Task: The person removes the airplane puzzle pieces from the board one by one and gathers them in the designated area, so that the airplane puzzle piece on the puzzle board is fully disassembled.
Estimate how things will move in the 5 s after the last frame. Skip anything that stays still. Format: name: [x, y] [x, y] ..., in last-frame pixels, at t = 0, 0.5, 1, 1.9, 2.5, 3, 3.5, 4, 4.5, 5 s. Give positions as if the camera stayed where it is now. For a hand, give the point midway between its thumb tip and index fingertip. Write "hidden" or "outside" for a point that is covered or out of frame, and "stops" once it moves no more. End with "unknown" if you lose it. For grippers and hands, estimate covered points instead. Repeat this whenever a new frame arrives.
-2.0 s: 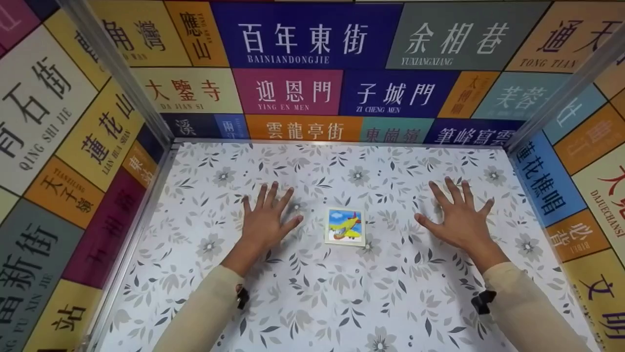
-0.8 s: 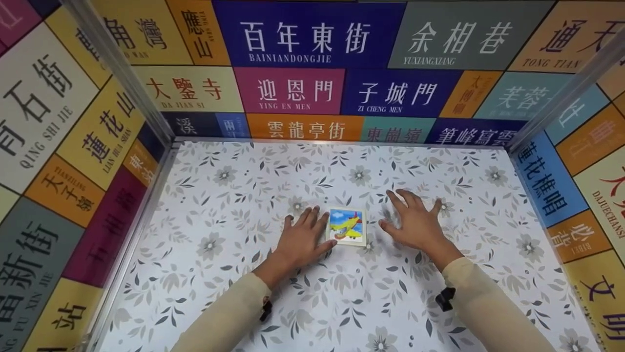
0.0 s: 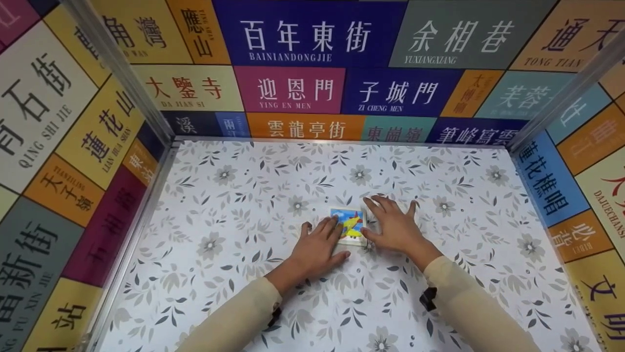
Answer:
blue puzzle piece with white cloud: [337, 213] [337, 213] [337, 213] [335, 214] [336, 213] [336, 214] [339, 215] [335, 215] [341, 210] [372, 213]
right hand: [369, 209] [361, 212] [355, 212] [345, 209] [345, 210] [345, 208] [345, 207] [340, 206] [346, 198] [377, 198]

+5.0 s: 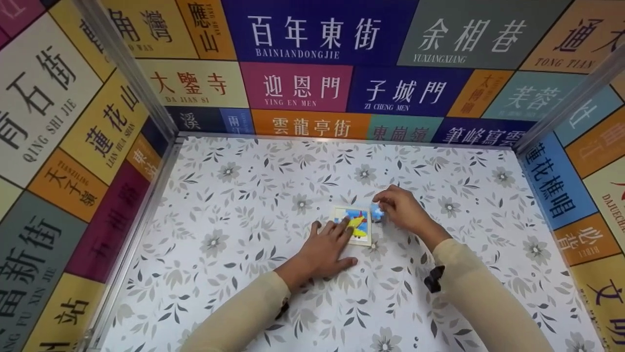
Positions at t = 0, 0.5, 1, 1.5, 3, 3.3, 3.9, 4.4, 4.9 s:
blue puzzle piece with white cloud: [377, 213] [398, 218] [400, 219] [399, 220] [402, 220] [402, 221] [403, 220] [401, 218] hidden
right hand: [382, 198] [404, 206] [407, 209] [406, 208] [402, 214] [402, 214] [402, 214] [400, 213] [378, 205]

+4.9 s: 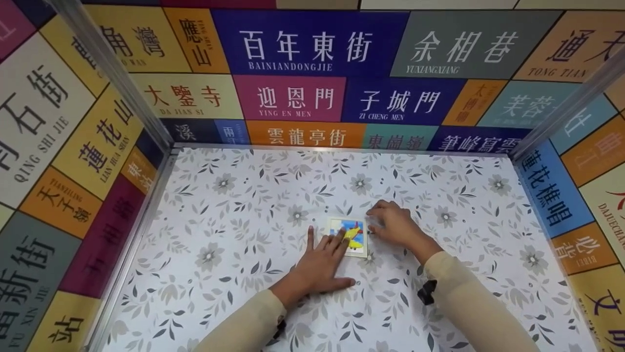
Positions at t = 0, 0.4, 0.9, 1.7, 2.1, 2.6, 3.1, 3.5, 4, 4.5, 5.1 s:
right hand: [374, 216] [359, 219] [359, 220] [354, 221] [354, 221] [353, 221] [353, 220] [354, 220] [353, 217] [355, 217] [351, 210]

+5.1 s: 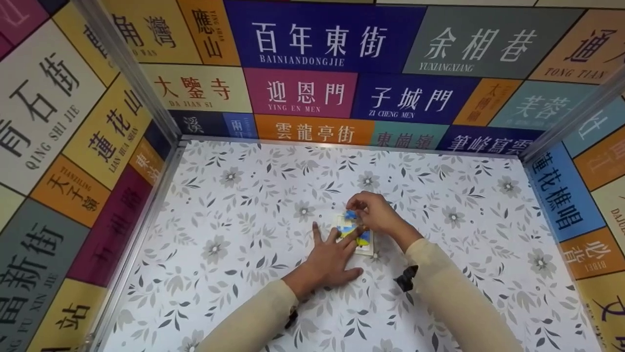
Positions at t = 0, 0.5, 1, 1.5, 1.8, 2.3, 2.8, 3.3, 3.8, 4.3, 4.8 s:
sky-blue puzzle piece: [352, 215] [359, 217] [361, 216] [382, 219] [400, 221] [421, 228] [424, 232] stops
right hand: [359, 207] [364, 214] [363, 215] [385, 217] [404, 218] [424, 223] [429, 230] [430, 233] [420, 227] [396, 224] [375, 224]

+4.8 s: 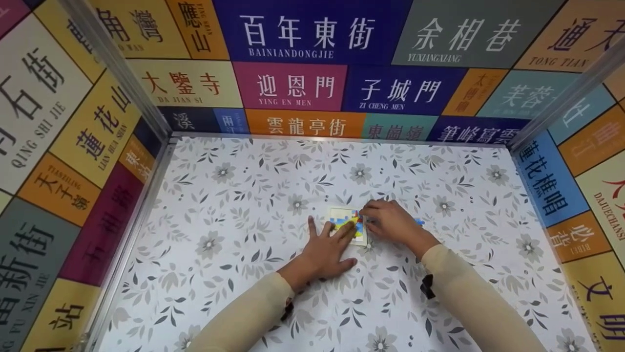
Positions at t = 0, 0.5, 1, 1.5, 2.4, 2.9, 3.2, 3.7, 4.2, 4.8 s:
puzzle piece with red and yellow airplane tail: [357, 216] [357, 216] [358, 216] [358, 215] [359, 215] [357, 215] [357, 215] [363, 215] [384, 220] [416, 222]
right hand: [368, 215] [362, 213] [361, 209] [359, 207] [361, 208] [359, 210] [358, 209] [365, 210] [386, 219] [418, 218]

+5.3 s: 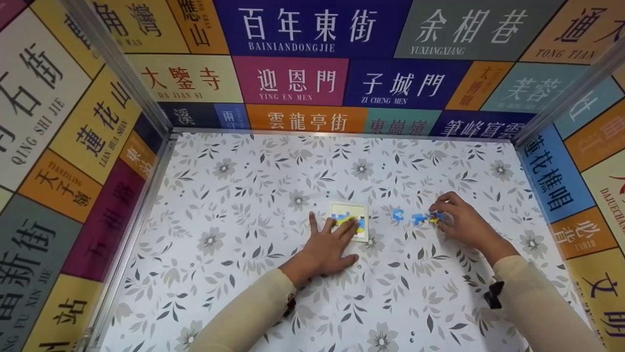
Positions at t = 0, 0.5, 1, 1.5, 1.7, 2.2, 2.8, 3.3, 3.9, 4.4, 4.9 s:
right hand: [439, 214] [445, 218] [444, 219] [438, 215] [425, 211] [386, 209] [358, 212] [348, 213] stops

